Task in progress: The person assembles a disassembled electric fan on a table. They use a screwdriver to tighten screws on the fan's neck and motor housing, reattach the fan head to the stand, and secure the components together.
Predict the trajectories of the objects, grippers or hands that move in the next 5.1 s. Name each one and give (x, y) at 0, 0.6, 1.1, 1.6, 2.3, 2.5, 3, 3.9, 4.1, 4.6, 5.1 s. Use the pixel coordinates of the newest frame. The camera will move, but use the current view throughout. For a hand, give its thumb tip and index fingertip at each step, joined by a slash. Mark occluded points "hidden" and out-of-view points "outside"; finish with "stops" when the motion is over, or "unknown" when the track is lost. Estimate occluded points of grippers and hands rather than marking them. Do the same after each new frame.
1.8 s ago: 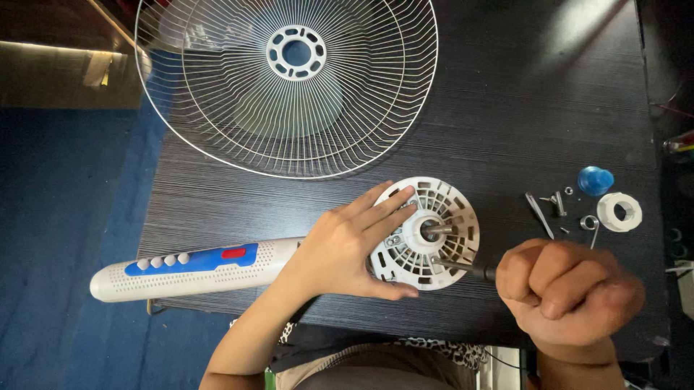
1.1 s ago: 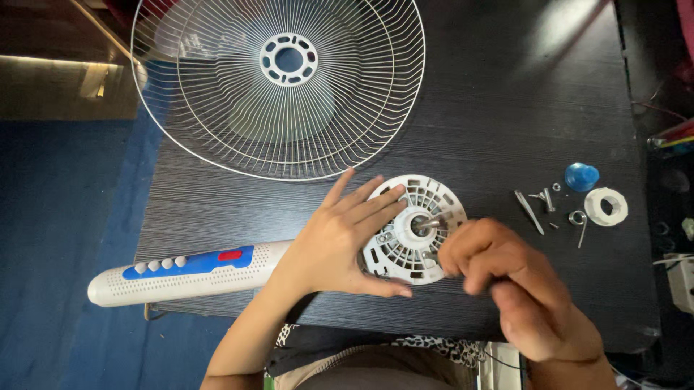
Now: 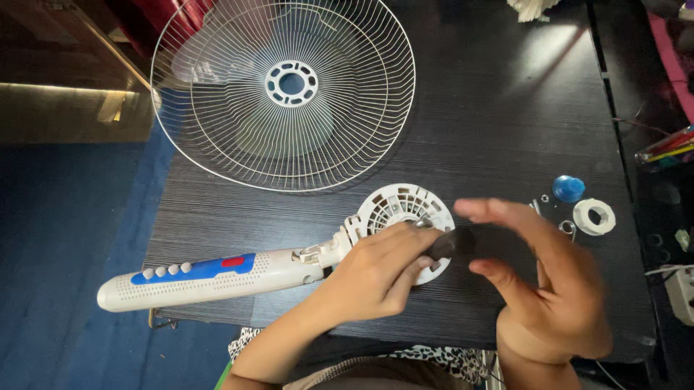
black-handled screwdriver: (449, 244) (450, 260) (456, 263) (456, 261) (458, 265) (457, 267) (460, 261) (482, 238) (480, 239) (475, 241) (471, 243)
white fan motor head: (403, 229) (403, 229) (403, 229) (403, 229) (403, 229) (403, 229) (403, 229) (403, 229) (402, 232) (428, 185) (440, 184)
white fan stand column with blue panel: (213, 280) (213, 280) (213, 280) (213, 280) (213, 280) (213, 280) (213, 280) (202, 283) (206, 281) (227, 284) (234, 280)
left hand: (427, 263)/(441, 232) (442, 277)/(458, 224) (454, 287)/(458, 241) (440, 274)/(456, 242) (429, 269)/(440, 244) (433, 269)/(442, 247) (402, 263)/(395, 237) (329, 278)/(313, 235) (336, 267)/(331, 238) (389, 250)/(374, 220) (375, 256)/(366, 235)
right hand: (466, 264)/(486, 224) (453, 279)/(476, 251) (464, 259)/(480, 252) (459, 277)/(463, 253) (457, 275)/(443, 248) (462, 273)/(435, 247) (461, 256)/(449, 243) (437, 252)/(442, 213) (411, 228)/(413, 212) (447, 168)/(455, 151) (483, 197)/(487, 179)

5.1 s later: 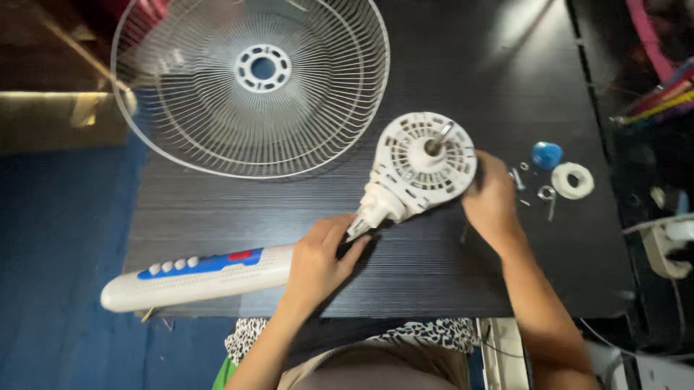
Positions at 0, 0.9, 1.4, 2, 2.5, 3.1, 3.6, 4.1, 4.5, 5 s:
white fan motor head: (423, 163) (425, 159) (425, 159) (422, 165) (437, 109) (437, 109) (437, 109) (440, 109) (443, 106) (446, 105)
white fan stand column with blue panel: (222, 277) (225, 270) (220, 273) (234, 291) (329, 270) (379, 274) stops
small silver screw: (525, 203) (525, 203) (525, 203) (525, 203) (525, 203) (525, 203) (533, 201) (431, 217) (423, 214) (422, 207)
left hand: (364, 239)/(353, 219) (366, 234)/(357, 212) (370, 243)/(353, 211) (265, 303)/(241, 258) (343, 272)/(335, 247) (377, 268)/(389, 260) (396, 281)/(360, 199) (421, 187)/(396, 173) (454, 154)/(421, 173) (447, 158)/(416, 170)
right hand: (466, 171)/(469, 153) (552, 182)/(566, 179) (553, 202)/(568, 200) (402, 225)/(405, 195) (463, 160)/(509, 116) (538, 199)/(543, 194) (539, 199)/(545, 198) (434, 220)/(439, 211) (425, 216)/(432, 209) (464, 189)/(456, 196)

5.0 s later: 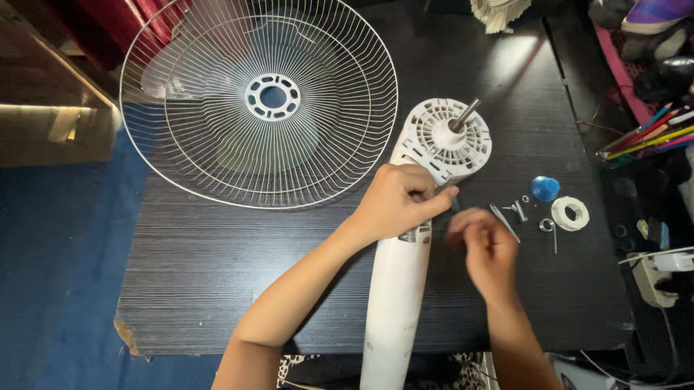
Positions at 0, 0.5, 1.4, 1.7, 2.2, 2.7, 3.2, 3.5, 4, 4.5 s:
black-handled screwdriver: (455, 205) (484, 220) (486, 252) (473, 269) (473, 280) (448, 305) (446, 312) (445, 314) (440, 316) (451, 318)
left hand: (453, 193)/(422, 203) (450, 186)/(425, 199) (447, 186)/(424, 200) (450, 185)/(430, 199) (458, 194)/(427, 207) (461, 196)/(431, 210) (465, 202)/(427, 216) (467, 202)/(430, 216) stops
right hand: (464, 221)/(456, 228) (475, 216)/(489, 205) (482, 254)/(511, 234) (468, 262)/(469, 243) (502, 296)/(512, 269) (470, 364)/(473, 354) outside/(473, 365) outside/(464, 365) outside/(460, 372) (459, 352)/(476, 331)

